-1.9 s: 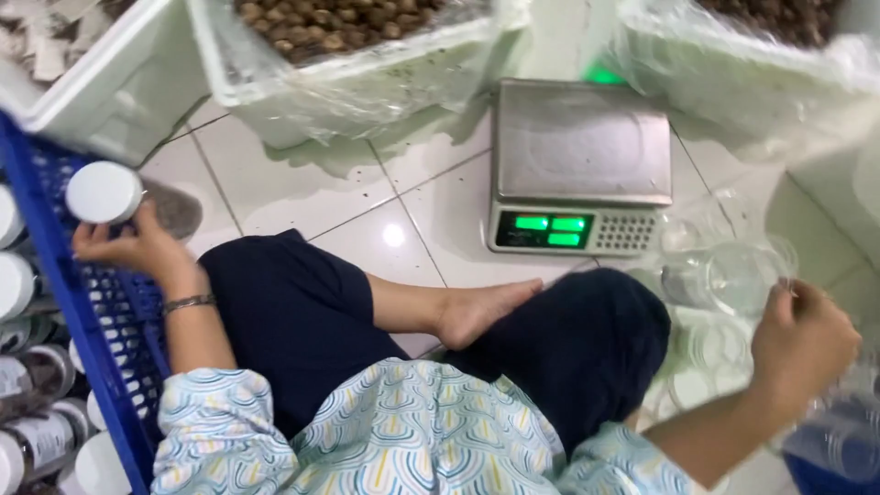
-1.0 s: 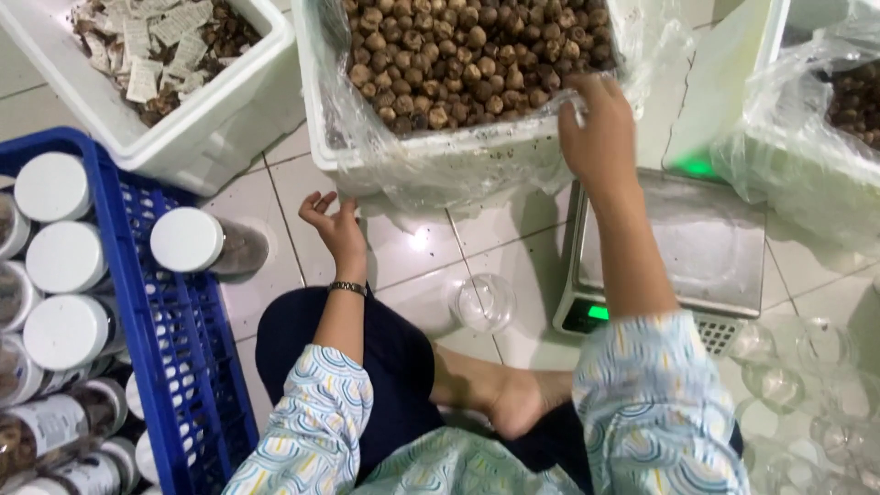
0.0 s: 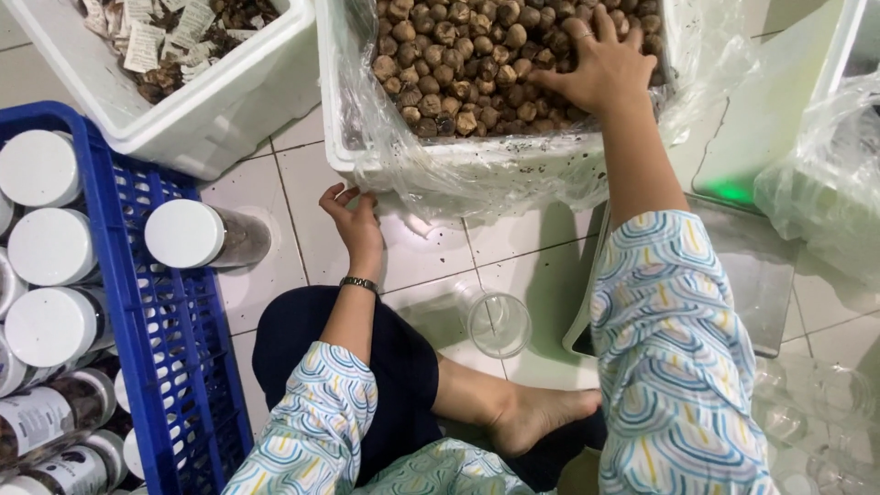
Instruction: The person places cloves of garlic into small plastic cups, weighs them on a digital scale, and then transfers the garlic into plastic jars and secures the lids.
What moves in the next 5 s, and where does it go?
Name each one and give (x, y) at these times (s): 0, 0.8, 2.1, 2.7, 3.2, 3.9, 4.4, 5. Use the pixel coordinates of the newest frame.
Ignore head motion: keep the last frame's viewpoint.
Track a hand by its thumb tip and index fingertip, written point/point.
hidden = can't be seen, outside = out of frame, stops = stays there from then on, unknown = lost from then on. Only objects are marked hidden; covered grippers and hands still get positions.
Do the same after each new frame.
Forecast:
clear plastic jar: (495, 322) (495, 322) (495, 322) (495, 322) (496, 272) (498, 270) (492, 263) (505, 279)
handful of brown garlic: hidden hidden (581, 72) (612, 107) (518, 257) (506, 270) hidden hidden
left hand: (367, 195)/(344, 188) (368, 189)/(351, 183) (368, 188)/(354, 183) (442, 281)/(444, 227) (513, 303)/(511, 231) (510, 295)/(511, 221) (511, 303)/(510, 221) (458, 267)/(488, 225)
right hand: (532, 75)/(569, 21) (542, 83)/(568, 43) (558, 79)/(583, 63) (601, 93)/(620, 65) (504, 249)/(518, 240) (508, 283)/(503, 257) (480, 259)/(486, 255) (522, 24)/outside

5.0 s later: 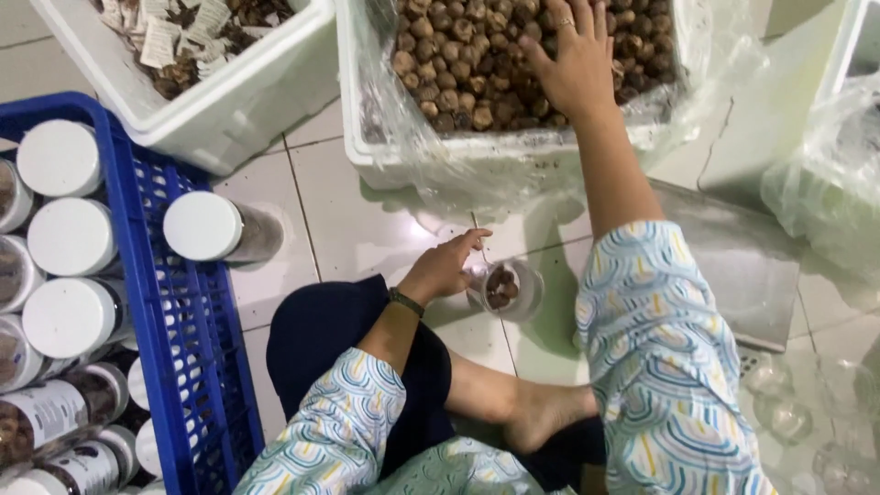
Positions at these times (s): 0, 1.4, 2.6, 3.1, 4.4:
clear plastic jar: (506, 289) (513, 302) (512, 280) (518, 286) (526, 283)
handful of brown garlic: hidden (612, 64) (519, 284) hidden hidden
left hand: (460, 276)/(490, 235) (488, 339)/(519, 258) (510, 321)/(527, 250) stops
right hand: (525, 40)/outside (605, 21)/(626, 9) (535, 300)/(516, 291) (524, 67)/(529, 51) (486, 133)/(486, 114)

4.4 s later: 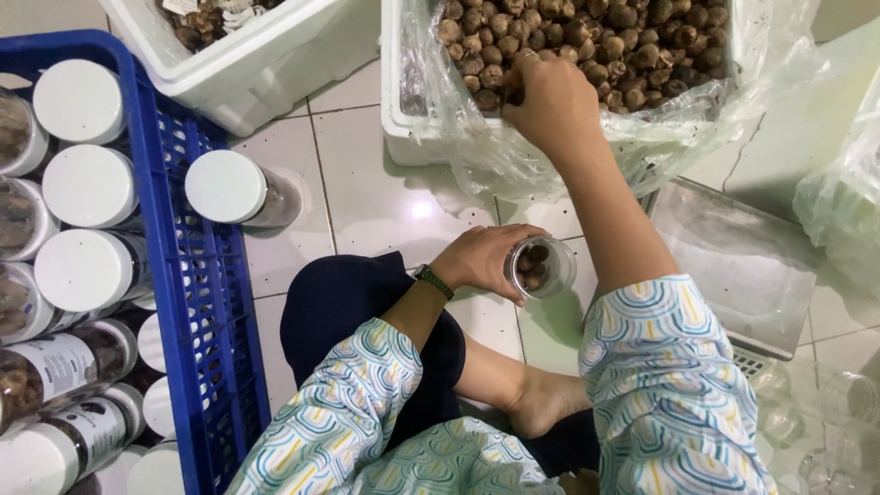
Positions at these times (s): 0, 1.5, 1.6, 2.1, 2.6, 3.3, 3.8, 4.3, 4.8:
clear plastic jar: (538, 267) (527, 262) (527, 262) (527, 262) (527, 262) (527, 262) (527, 262) (497, 243) (548, 254)
handful of brown garlic: (514, 85) (505, 72) (478, 80) (490, 71) (567, 72) (455, 62) hidden hidden hidden
left hand: (522, 308)/(546, 238) (418, 108)/(407, 112) (414, 112)/(405, 107) (416, 154)/(405, 130) (436, 183)/(426, 163) (430, 180)/(420, 169) (432, 188)/(427, 179) (485, 280)/(479, 223) (450, 244)/(441, 214)
right hand: (516, 110)/(517, 90) (498, 42)/(492, 47) (459, 71)/(464, 69) (481, 60)/(467, 49) (591, 71)/(570, 28) (491, 39)/(469, 48) (596, 27)/(545, 26) outside/(877, 338) (799, 206)/(845, 165)

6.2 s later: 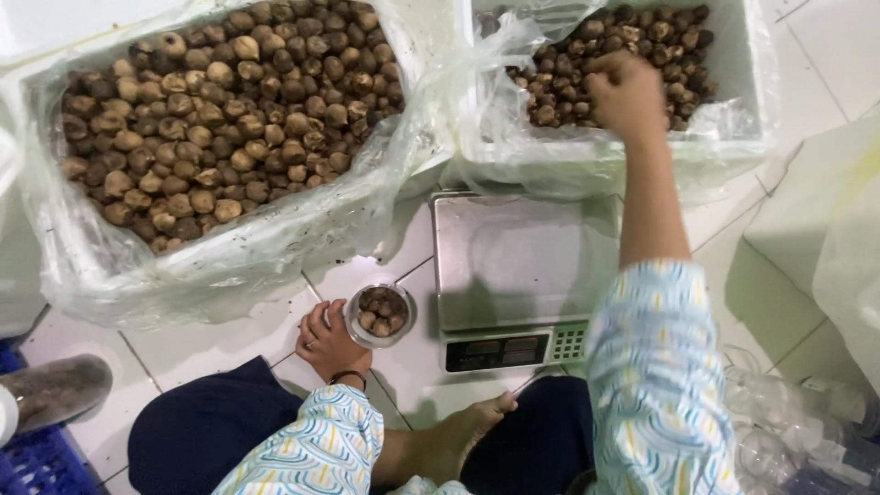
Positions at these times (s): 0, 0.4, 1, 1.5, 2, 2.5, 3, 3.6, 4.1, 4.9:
handful of dark garlic: hidden hidden hidden (605, 104) (514, 185) (369, 308) (376, 322) hidden hidden hidden
left hand: (361, 332)/(341, 304) (361, 328)/(346, 300) (357, 320)/(349, 300) (354, 319)/(351, 302) (359, 316)/(350, 298) (360, 317)/(350, 300) (363, 318)/(354, 301) (372, 309)/(357, 290) (358, 322)/(354, 307) (360, 318)/(355, 302)
right hand: (596, 77)/(590, 68) (555, 118)/(589, 74) (571, 119)/(610, 80) (603, 111)/(611, 79) (500, 175)/(528, 140) (353, 313)/(346, 321) (379, 316)/(391, 306) (487, 258)/(486, 255) (548, 111)/(569, 76) (546, 115)/(558, 90)

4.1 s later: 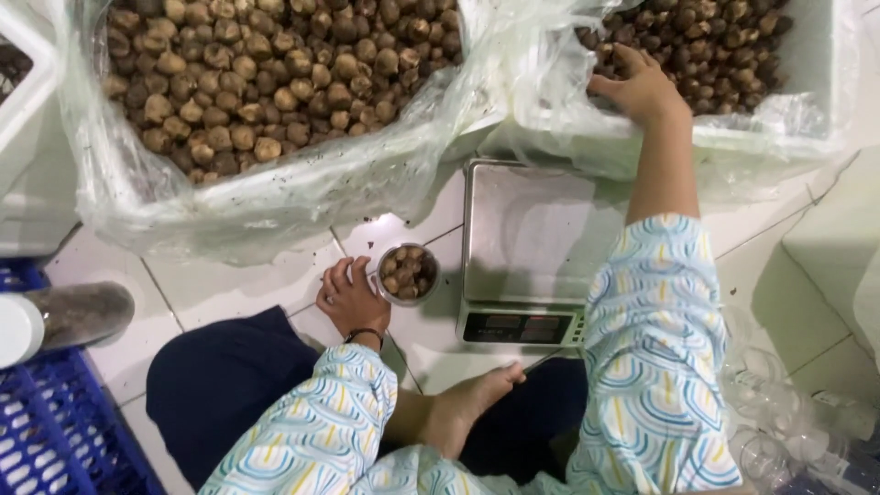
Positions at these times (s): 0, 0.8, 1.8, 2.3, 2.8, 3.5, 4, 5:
handful of dark garlic: hidden hidden (614, 77) (713, 52) (494, 225) (419, 290) hidden hidden
right hand: (590, 80)/(617, 46) (588, 85)/(603, 60) (599, 95)/(605, 82) (744, 28)/(729, 17) (504, 193)/(493, 194) (408, 286)/(402, 279) (467, 255)/(472, 255) unknown

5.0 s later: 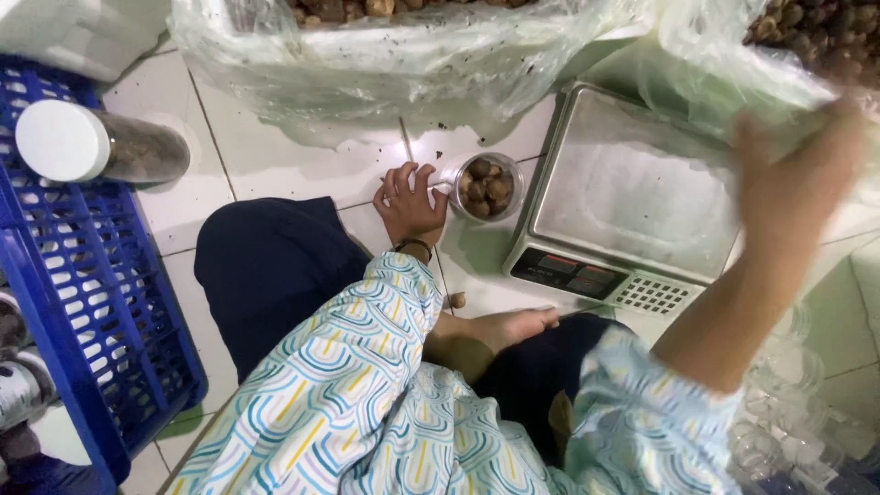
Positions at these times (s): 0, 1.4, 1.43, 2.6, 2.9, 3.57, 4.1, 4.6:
clear plastic jar: (485, 188) (485, 188) (485, 188) (485, 188) (485, 188) (513, 179) (527, 185) (537, 193)
handful of dark garlic: hidden hidden hidden (879, 7) (699, 119) (527, 157) hidden hidden
left hand: (434, 190)/(430, 168) (437, 180)/(438, 163) (438, 180)/(438, 163) (446, 186)/(444, 168) (450, 188)/(445, 168) (533, 224)/(508, 130) (528, 224)/(525, 130) (514, 219)/(513, 144)

